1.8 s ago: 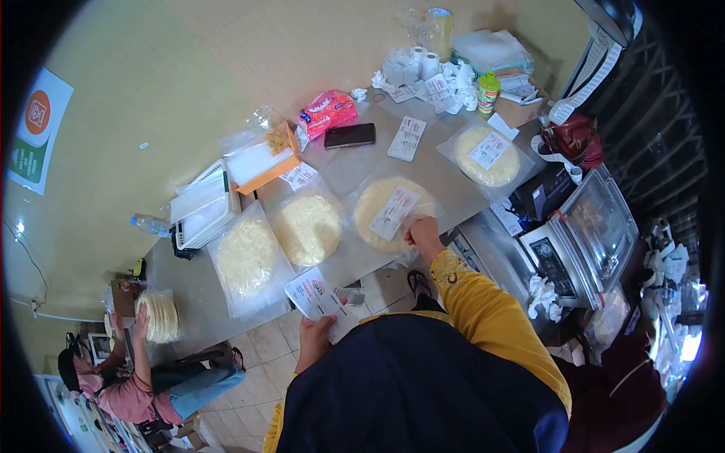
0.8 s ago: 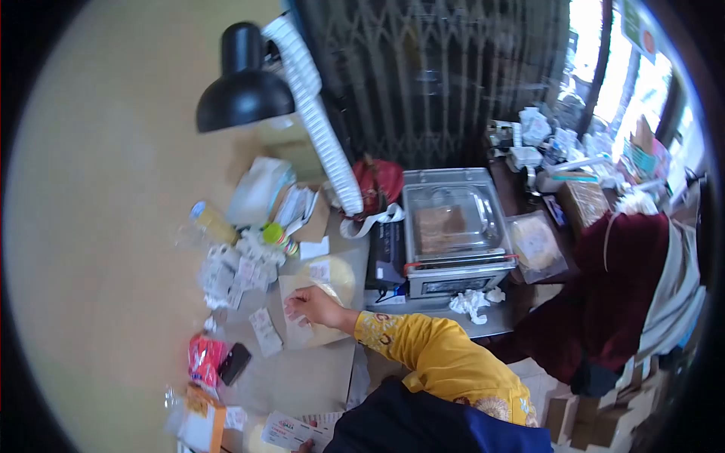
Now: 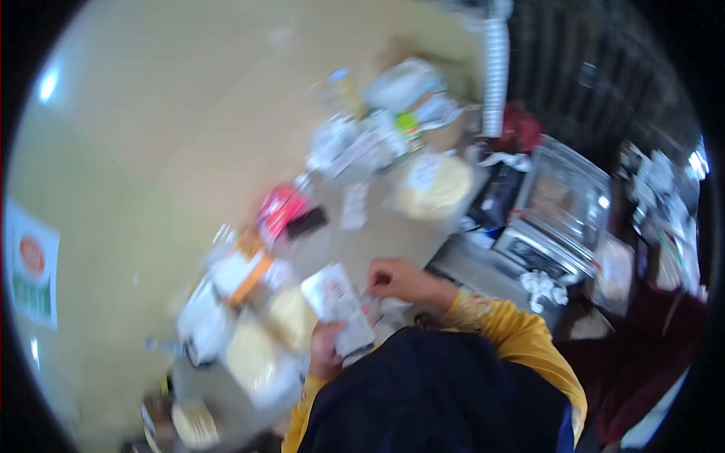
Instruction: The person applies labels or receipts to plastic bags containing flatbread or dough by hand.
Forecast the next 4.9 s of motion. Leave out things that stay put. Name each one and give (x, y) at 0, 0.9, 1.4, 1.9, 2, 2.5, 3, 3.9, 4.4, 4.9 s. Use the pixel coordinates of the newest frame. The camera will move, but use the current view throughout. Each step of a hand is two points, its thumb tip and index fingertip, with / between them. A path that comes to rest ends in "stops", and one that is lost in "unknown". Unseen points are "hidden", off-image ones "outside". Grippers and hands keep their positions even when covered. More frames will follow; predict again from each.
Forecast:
flatbread in clear plastic bag: (293, 316) (293, 316) (293, 316) (293, 316) (298, 315) (319, 303) (357, 281) stops
stack of printed paper labels: (336, 304) (303, 395) (285, 403) (290, 397) (295, 395) (303, 364) (313, 322) (316, 359) (318, 367) (306, 352)
strip of small white stickers: (373, 320) (333, 387) (325, 385) (319, 383) (322, 380) hidden hidden hidden hidden hidden
left hand: (342, 324)/(349, 301) (298, 401)/(313, 380) (283, 418)/(303, 398) (284, 406)/(294, 387) (286, 404)/(298, 385) (296, 369)/(304, 355) (314, 326)/(321, 316) (329, 371)/(325, 359) (335, 378)/(331, 364) (323, 360)/(323, 345)
right hand: (371, 292)/(374, 285) (330, 374)/(328, 371) (301, 418)/(303, 415) (328, 340)/(335, 328) (337, 320)/(346, 314) (350, 281)/(356, 286) (332, 314)/(337, 309) (335, 350)/(337, 348) (347, 357)/(349, 356) (339, 335)/(336, 328)

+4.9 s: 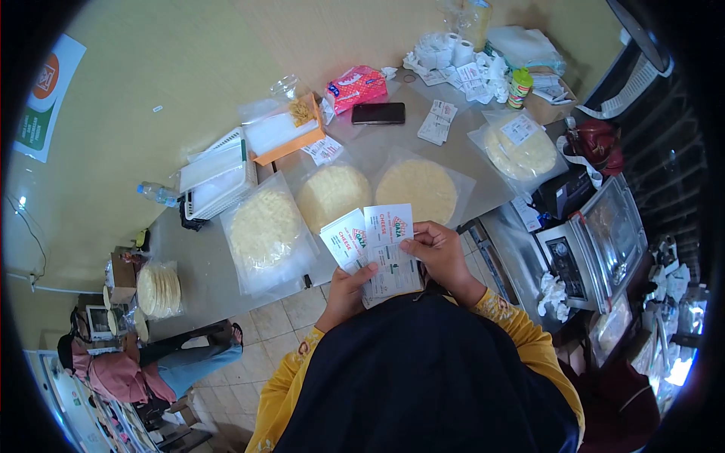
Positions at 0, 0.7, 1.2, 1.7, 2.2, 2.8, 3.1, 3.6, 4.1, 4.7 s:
flatbread in clear plastic bag: (416, 194) (416, 194) (416, 194) (416, 194) (416, 194) (416, 194) (416, 194) (414, 194) (424, 180) (523, 136)
stack of printed paper labels: (356, 249) (368, 231) (355, 233) (356, 238) (351, 248) (348, 256) (347, 253) (339, 253) (359, 233) (349, 216)
printed paper label: (392, 246) (413, 226) (489, 222) (458, 247) (479, 248) (449, 215) (416, 201) (410, 196) (414, 185) (520, 113)
left hand: (376, 267)/(377, 248) (387, 251)/(384, 235) (368, 249)/(361, 235) (369, 256)/(360, 243) (363, 265)/(355, 252) (361, 272)/(353, 258) (358, 268)/(350, 256) (352, 266)/(343, 257) (367, 250)/(361, 239) (362, 232)/(355, 217)
right hand: (406, 243)/(404, 233) (426, 214)/(425, 217) (500, 217)/(500, 224) (468, 238)/(470, 243) (487, 241)/(488, 245) (460, 210)/(461, 212) (432, 197)/(432, 202) (444, 200)/(440, 199) (452, 156)/(446, 159) (549, 135)/(551, 127)

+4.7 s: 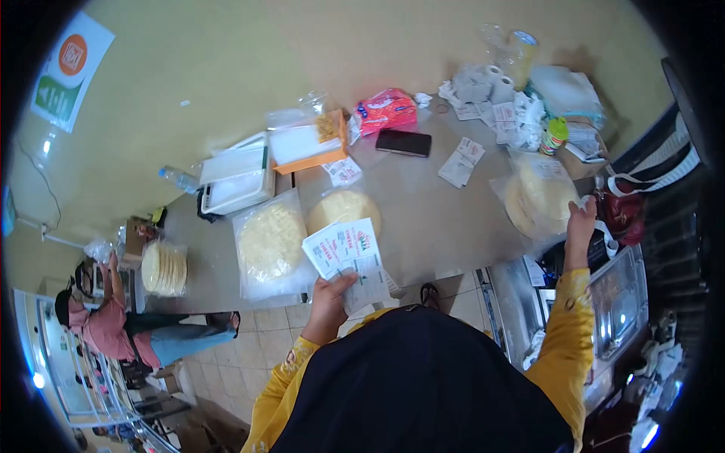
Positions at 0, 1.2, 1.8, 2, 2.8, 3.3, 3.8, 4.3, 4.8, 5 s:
flatbread in clear plastic bag: (344, 219) (344, 219) (344, 219) (344, 219) (344, 219) (344, 225) (416, 223) stops
stack of printed paper labels: (347, 257) (303, 331) (288, 320) (297, 319) (335, 294) (330, 300) (356, 285) (353, 309) (342, 316) (343, 313)
strip of small white stickers: hidden hidden hidden hidden hidden hidden (405, 294) (387, 317) (379, 319) (383, 313)
printed paper label: hidden hidden hidden hidden hidden hidden hidden (449, 275) (477, 257) (477, 252)
left hand: (355, 276)/(352, 258) (292, 346)/(310, 326) (309, 341)/(309, 326) (320, 348)/(317, 328) (343, 319)/(342, 300) (341, 319)/(337, 302) (363, 309)/(363, 285) (362, 326)/(367, 309) (351, 334)/(355, 313) (352, 329)/(355, 308)
right hand: (571, 201)/(575, 192) (327, 338)/(320, 336) (308, 342)/(309, 339) (315, 336)/(317, 333) (357, 284)/(370, 264) (381, 242)/(391, 242) (414, 260)/(421, 256) (460, 275)/(459, 278) (484, 256)/(484, 260) (483, 251)/(483, 256)

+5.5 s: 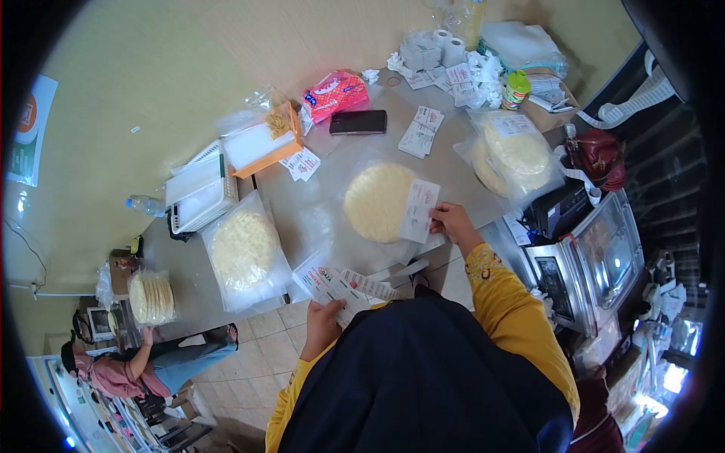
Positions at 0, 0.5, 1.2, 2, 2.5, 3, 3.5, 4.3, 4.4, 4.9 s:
flatbread in clear plastic bag: (384, 202) (384, 202) (385, 201) (505, 144) (517, 145) stops
stack of printed paper labels: (328, 287) (319, 284) (304, 298) (301, 271) (307, 263) (291, 305) (292, 342) (259, 346) (260, 346) (262, 353)
strip of small white stickers: (368, 285) (360, 280) (339, 291) (336, 267) (345, 255) (322, 294) hidden hidden hidden hidden
printed paper label: (419, 211) (384, 200) (381, 200) (500, 130) (511, 120) stops
left hand: (342, 303)/(341, 285) (337, 299)/(334, 281) (319, 315)/(318, 297) (317, 294)/(317, 265) (312, 281)/(320, 242) (296, 327)/(303, 288) (296, 362)/(307, 330) (249, 358)/(270, 335) (251, 359)/(271, 336) (247, 361)/(264, 339)
right hand: (429, 212)/(428, 214) (391, 199)/(391, 204) (429, 207)/(419, 206) (533, 123)/(529, 119) (357, 251)/(358, 241) (323, 285)/(318, 279) (318, 326)/(309, 324) (274, 367)/(276, 362) (275, 367)/(278, 361) (281, 270)/(295, 262)

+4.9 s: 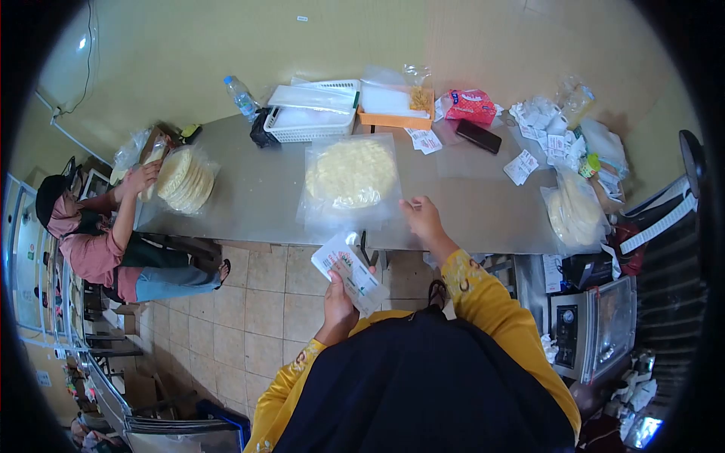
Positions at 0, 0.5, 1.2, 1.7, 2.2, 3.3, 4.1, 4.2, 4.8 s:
flatbread in clear plastic bag: (351, 174) (407, 183) (449, 199) stops
stack of printed paper labels: (347, 270) (378, 256) (444, 210) (435, 219) (412, 239) (403, 244) (416, 232) (415, 232) (402, 240)
printed paper label: hidden hidden hidden hidden hidden (433, 246) (447, 231) (446, 232) (431, 244)
left hand: (327, 271)/(353, 258) (359, 251)/(382, 242) (444, 207)/(452, 209) (445, 227)/(446, 219) (420, 253)/(422, 241) (419, 269)/(420, 253) (434, 253)/(433, 237) (432, 254)/(432, 238) (421, 262)/(424, 247)
right hand: (399, 203)/(409, 205) (450, 197)/(451, 202) (462, 223)/(463, 218) (457, 230)/(454, 223) (434, 246)/(438, 243) (445, 249)/(448, 238) (461, 236)/(458, 227) (459, 237)/(456, 228) (445, 246)/(443, 242)

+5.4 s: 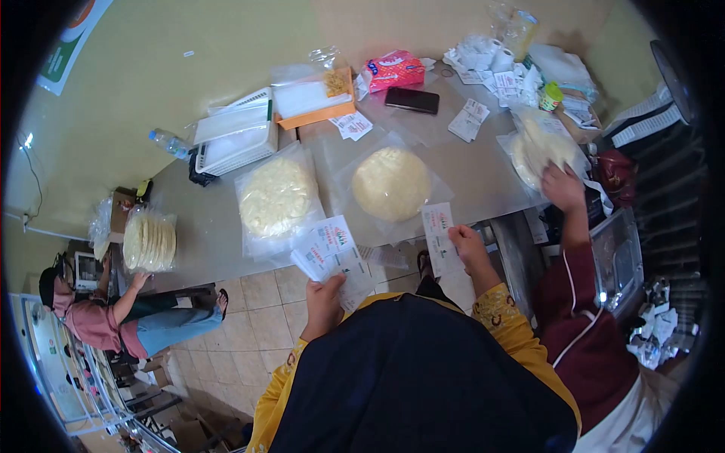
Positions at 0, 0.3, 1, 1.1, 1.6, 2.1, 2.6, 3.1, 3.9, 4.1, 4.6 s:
flatbread in clear plastic bag: (391, 183) (391, 183) (391, 183) (391, 183) (391, 183) (392, 177) (521, 158) (527, 155) stops
stack of printed paper labels: (331, 258) (333, 256) (337, 255) (338, 254) (335, 249) (351, 222) (383, 190) (394, 178) (332, 266) (327, 282) (318, 299)
printed paper label: (441, 238) (452, 239) (426, 215) (417, 210) (385, 184) (386, 178) (512, 144) (526, 138) stops
left hand: (342, 277)/(338, 260) (345, 277)/(340, 259) (349, 273)/(343, 256) (348, 273)/(343, 256) (348, 268)/(341, 254) (365, 244)/(356, 229) (397, 217)/(390, 198) (404, 206)/(401, 187) (326, 289)/(343, 261) (320, 302)/(336, 272) (308, 318)/(326, 287)
right hand: (448, 229)/(447, 236) (462, 232)/(461, 238) (437, 218)/(438, 220) (430, 213)/(431, 213) (398, 191)/(396, 191) (420, 174)/(413, 177) (540, 133)/(530, 131) (497, 169)/(498, 161) (362, 257)/(365, 250) (350, 267)/(347, 259) (344, 294)/(339, 286)

